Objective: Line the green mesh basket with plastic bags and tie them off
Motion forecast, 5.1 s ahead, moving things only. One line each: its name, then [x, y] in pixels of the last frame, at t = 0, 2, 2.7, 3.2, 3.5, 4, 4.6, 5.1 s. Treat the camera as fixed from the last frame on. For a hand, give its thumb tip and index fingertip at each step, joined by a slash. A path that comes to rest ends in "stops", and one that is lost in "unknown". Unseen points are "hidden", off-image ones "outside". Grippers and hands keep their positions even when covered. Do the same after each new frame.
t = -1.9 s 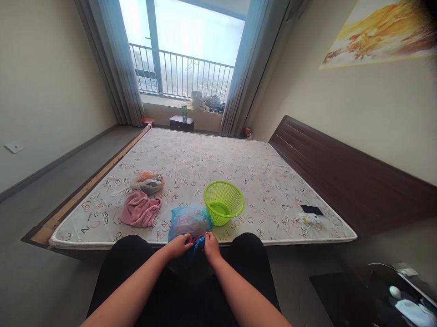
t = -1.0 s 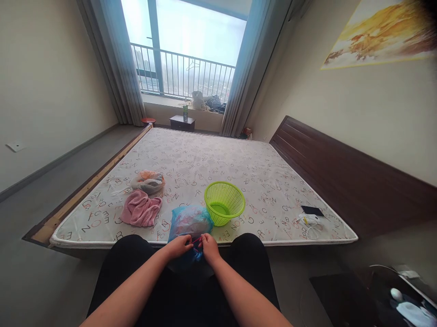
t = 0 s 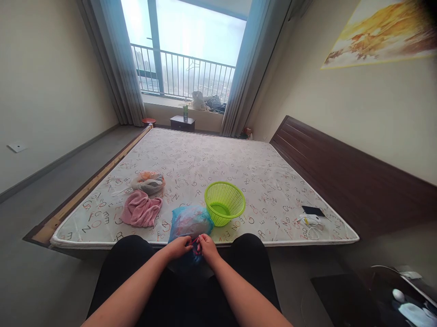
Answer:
left hand: [192, 247]/[190, 248] [172, 218]/[172, 221] [192, 231]/[188, 232] [195, 239]/[191, 239] [195, 242]/[191, 239] [193, 239]/[190, 239] [192, 239]/[187, 239] [193, 232]/[185, 236]
right hand: [197, 234]/[198, 241] [215, 228]/[213, 233] [195, 244]/[194, 237] [191, 250]/[189, 244] [198, 241]/[195, 241] [196, 240]/[195, 239] [203, 239]/[198, 236] [205, 235]/[200, 233]

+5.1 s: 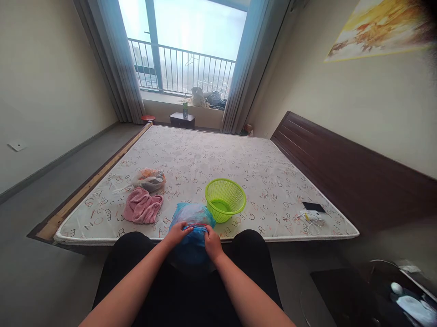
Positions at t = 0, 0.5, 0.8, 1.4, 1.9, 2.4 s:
left hand: [193, 229]/[186, 232] [184, 224]/[181, 224] [176, 219]/[175, 217] [189, 227]/[186, 227] [187, 218]/[187, 221] [179, 216]/[178, 210]
right hand: [206, 232]/[201, 230] [211, 226]/[206, 227] [215, 224]/[211, 224] [213, 222]/[208, 229] [187, 251]/[192, 253] [193, 244]/[197, 248]

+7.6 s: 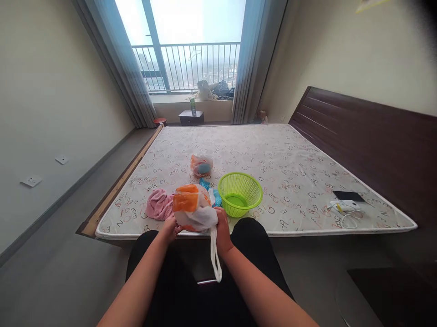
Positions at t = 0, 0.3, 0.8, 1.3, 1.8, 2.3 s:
white bag with orange print: [195, 209] [196, 220] [198, 226] [200, 236] [201, 232] [197, 233]
left hand: [180, 212]/[181, 211] [164, 213]/[167, 209] [185, 217]/[186, 219] [196, 226]/[199, 217] [186, 217]/[189, 215] unknown
right hand: [210, 218]/[207, 212] [210, 221]/[205, 217] [221, 220]/[213, 216] [213, 226]/[210, 222] [219, 213]/[217, 215] [211, 224]/[205, 219]

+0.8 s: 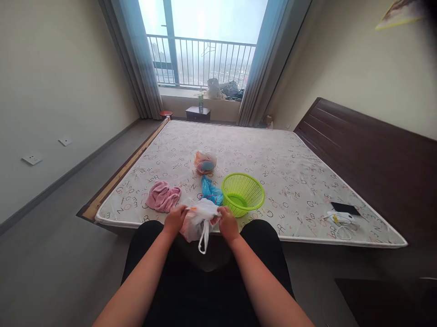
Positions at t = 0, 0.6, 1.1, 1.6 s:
white bag with orange print: [199, 221] [201, 230] [202, 227] [198, 227]
left hand: [187, 210]/[188, 212] [197, 220]/[201, 212] [188, 211]/[192, 209] unknown
right hand: [223, 217]/[216, 212] [214, 222]/[212, 218] [221, 211]/[219, 212] [213, 220]/[208, 215]

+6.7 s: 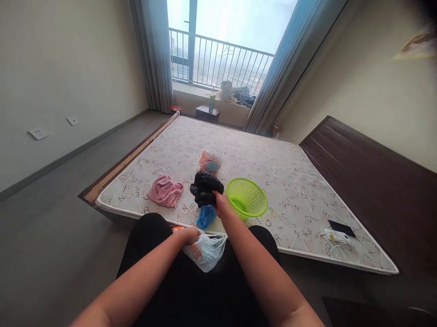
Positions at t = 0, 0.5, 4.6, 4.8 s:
white bag with orange print: [205, 251] hidden [208, 205] [210, 203]
black plastic bag: [206, 188] [186, 169] stops

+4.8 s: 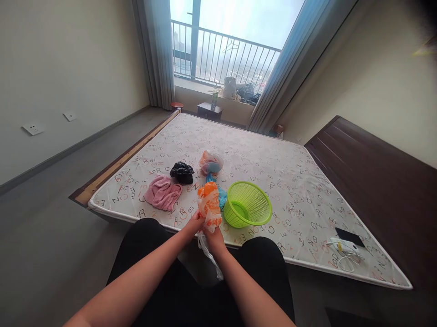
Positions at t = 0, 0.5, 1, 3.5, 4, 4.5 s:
white bag with orange print: [210, 209] [207, 207] [200, 206] [204, 205] stops
right hand: [202, 227]/[204, 216] [206, 227]/[207, 217] [198, 236]/[201, 221] [202, 234]/[202, 226] stops

